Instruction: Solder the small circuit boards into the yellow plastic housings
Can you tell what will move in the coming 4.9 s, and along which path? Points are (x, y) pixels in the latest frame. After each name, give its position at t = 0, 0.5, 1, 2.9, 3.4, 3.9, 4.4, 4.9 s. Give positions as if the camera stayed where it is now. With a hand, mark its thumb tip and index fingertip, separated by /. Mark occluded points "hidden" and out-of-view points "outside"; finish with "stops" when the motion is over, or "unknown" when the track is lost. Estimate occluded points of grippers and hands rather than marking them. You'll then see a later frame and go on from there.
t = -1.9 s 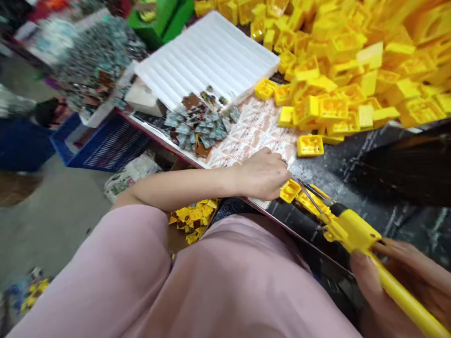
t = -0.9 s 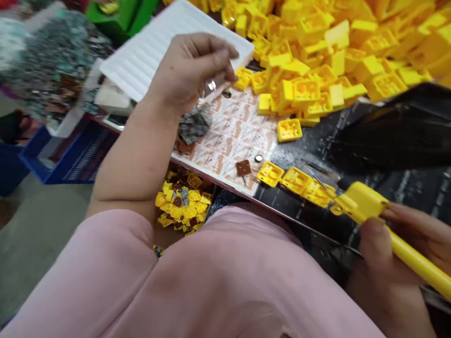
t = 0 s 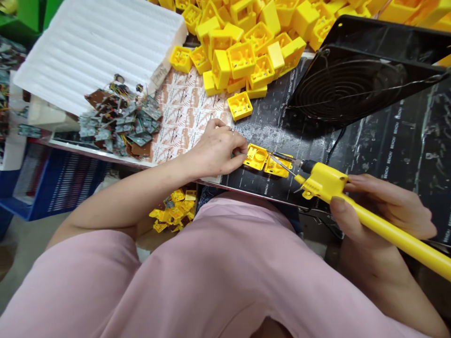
yellow soldering gun: (328, 185) (305, 188) (319, 186) (308, 186) (314, 174) (319, 163) (282, 148) (264, 108)
small brown circuit board: hidden hidden hidden hidden hidden hidden (112, 48) (236, 124)
left hand: (242, 154)/(241, 158) (244, 155)/(238, 157) (246, 156)/(239, 158) (247, 148)/(243, 151) (250, 150)/(249, 151) (146, 95)/(144, 93) (90, 17)/(102, 39) (233, 116)/(224, 122)
right hand: (325, 195)/(354, 179) (309, 202)/(309, 203) (310, 199)/(321, 195) (299, 194)/(320, 199) unknown

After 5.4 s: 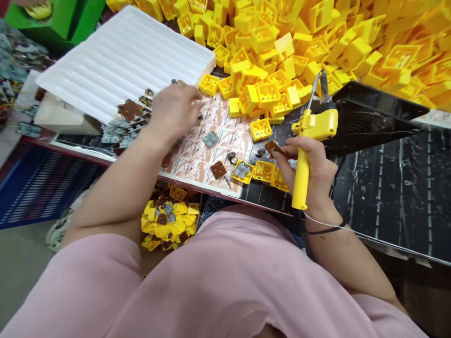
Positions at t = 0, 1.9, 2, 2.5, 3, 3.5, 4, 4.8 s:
yellow soldering gun: (311, 130) (326, 211) (323, 210) (344, 210) (342, 214) (325, 217) (335, 217) (324, 216)
left hand: (218, 101)/(208, 99) (271, 170)/(265, 170) (271, 170)/(265, 170) (273, 171)/(264, 171) (269, 173)/(264, 178) (272, 176)/(262, 179) stops
right hand: (274, 154)/(285, 143) (323, 219)/(335, 229) (316, 220)/(335, 228) (333, 220)/(355, 225) (334, 222)/(356, 210) (322, 228)/(340, 234) (348, 228)/(349, 237) (326, 226)/(340, 236)

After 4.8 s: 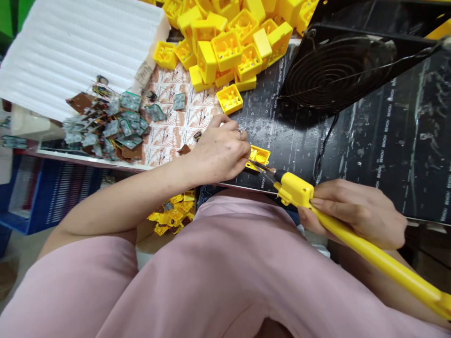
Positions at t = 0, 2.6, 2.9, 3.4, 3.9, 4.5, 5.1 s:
yellow soldering gun: (297, 192) hidden (307, 126) (245, 128) (304, 138) (273, 134) (284, 139)
yellow plastic housing: (229, 99) (233, 109) (234, 149) (208, 147) (219, 149) (213, 153) (227, 156)
yellow plastic housing: hidden hidden hidden (228, 154) (236, 159) stops
left hand: (247, 153)/(238, 158) (238, 112)/(239, 79) (230, 160)/(242, 128) (208, 163)/(204, 127) (226, 167)/(229, 129) (199, 157)/(216, 145) (211, 125)/(210, 101)

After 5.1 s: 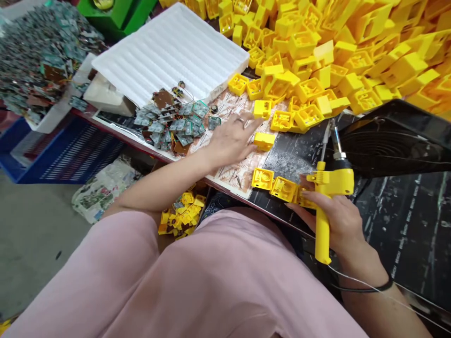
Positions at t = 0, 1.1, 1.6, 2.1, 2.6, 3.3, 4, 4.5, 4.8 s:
yellow soldering gun: (330, 186) (285, 165) (332, 198) (346, 223) (305, 214) (311, 214) (320, 211) stops
yellow plastic housing: (264, 141) (305, 141) stops
small green circuit board: hidden (230, 175) (236, 177) (242, 179) hidden hidden hidden hidden (237, 185)
left hand: (259, 150)/(265, 131) (221, 170)/(237, 172) (248, 163)/(246, 166) (251, 178)/(250, 182) (254, 176)/(248, 180) (256, 176)/(247, 180) (254, 177)/(246, 179) (252, 169)/(254, 160) (238, 163)/(228, 163)
right hand: (292, 202)/(301, 193) (263, 189)/(265, 175) (300, 214)/(302, 204) (355, 231)/(366, 205) (305, 227)/(309, 228) (318, 230)/(319, 229) (317, 223)/(332, 222) (317, 220)/(341, 204) (321, 220)/(347, 210)

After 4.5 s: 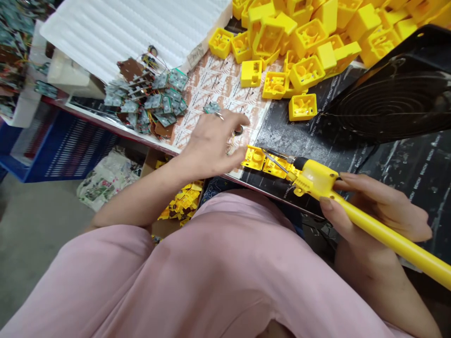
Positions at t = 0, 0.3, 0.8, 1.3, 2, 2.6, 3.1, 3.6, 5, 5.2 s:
yellow soldering gun: (319, 182) (318, 183) (319, 182) (309, 183) (296, 184) (308, 184) (317, 185) (349, 198) (331, 199) (348, 197)
small green circuit board: hidden (226, 164) (226, 164) (230, 154) (228, 160) (226, 165) (226, 165) hidden hidden hidden
left hand: (239, 145)/(242, 135) (226, 140)/(216, 142) (227, 145)/(229, 147) (242, 150)/(242, 155) (243, 148)/(241, 153) (217, 128)/(218, 124) (220, 114)/(220, 116) (265, 156)/(259, 161) (266, 160)/(256, 165) (266, 161)/(257, 165)

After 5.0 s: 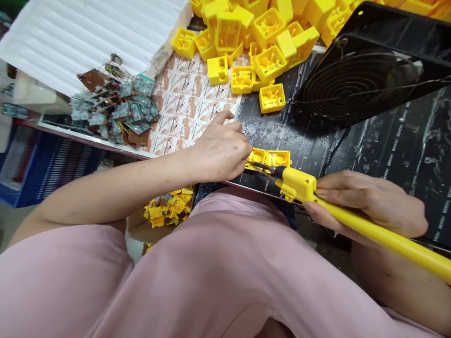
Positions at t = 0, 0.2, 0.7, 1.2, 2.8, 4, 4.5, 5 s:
yellow soldering gun: (300, 187) (315, 183) (312, 184) (300, 187) (305, 184) hidden (289, 145) (286, 150)
yellow plastic housing: (256, 159) (256, 159) (256, 159) (256, 159) (252, 162) (236, 147) stops
left hand: (242, 156)/(234, 161) (242, 157)/(235, 161) (243, 154)/(233, 160) (243, 154)/(236, 158) (246, 146)/(241, 150) (257, 171)/(269, 137) (163, 71)/(151, 60) unknown
right hand: (308, 205)/(320, 204) (317, 198)/(332, 198) (314, 195)/(342, 169) (300, 201)/(319, 202) (299, 198)/(318, 200) unknown

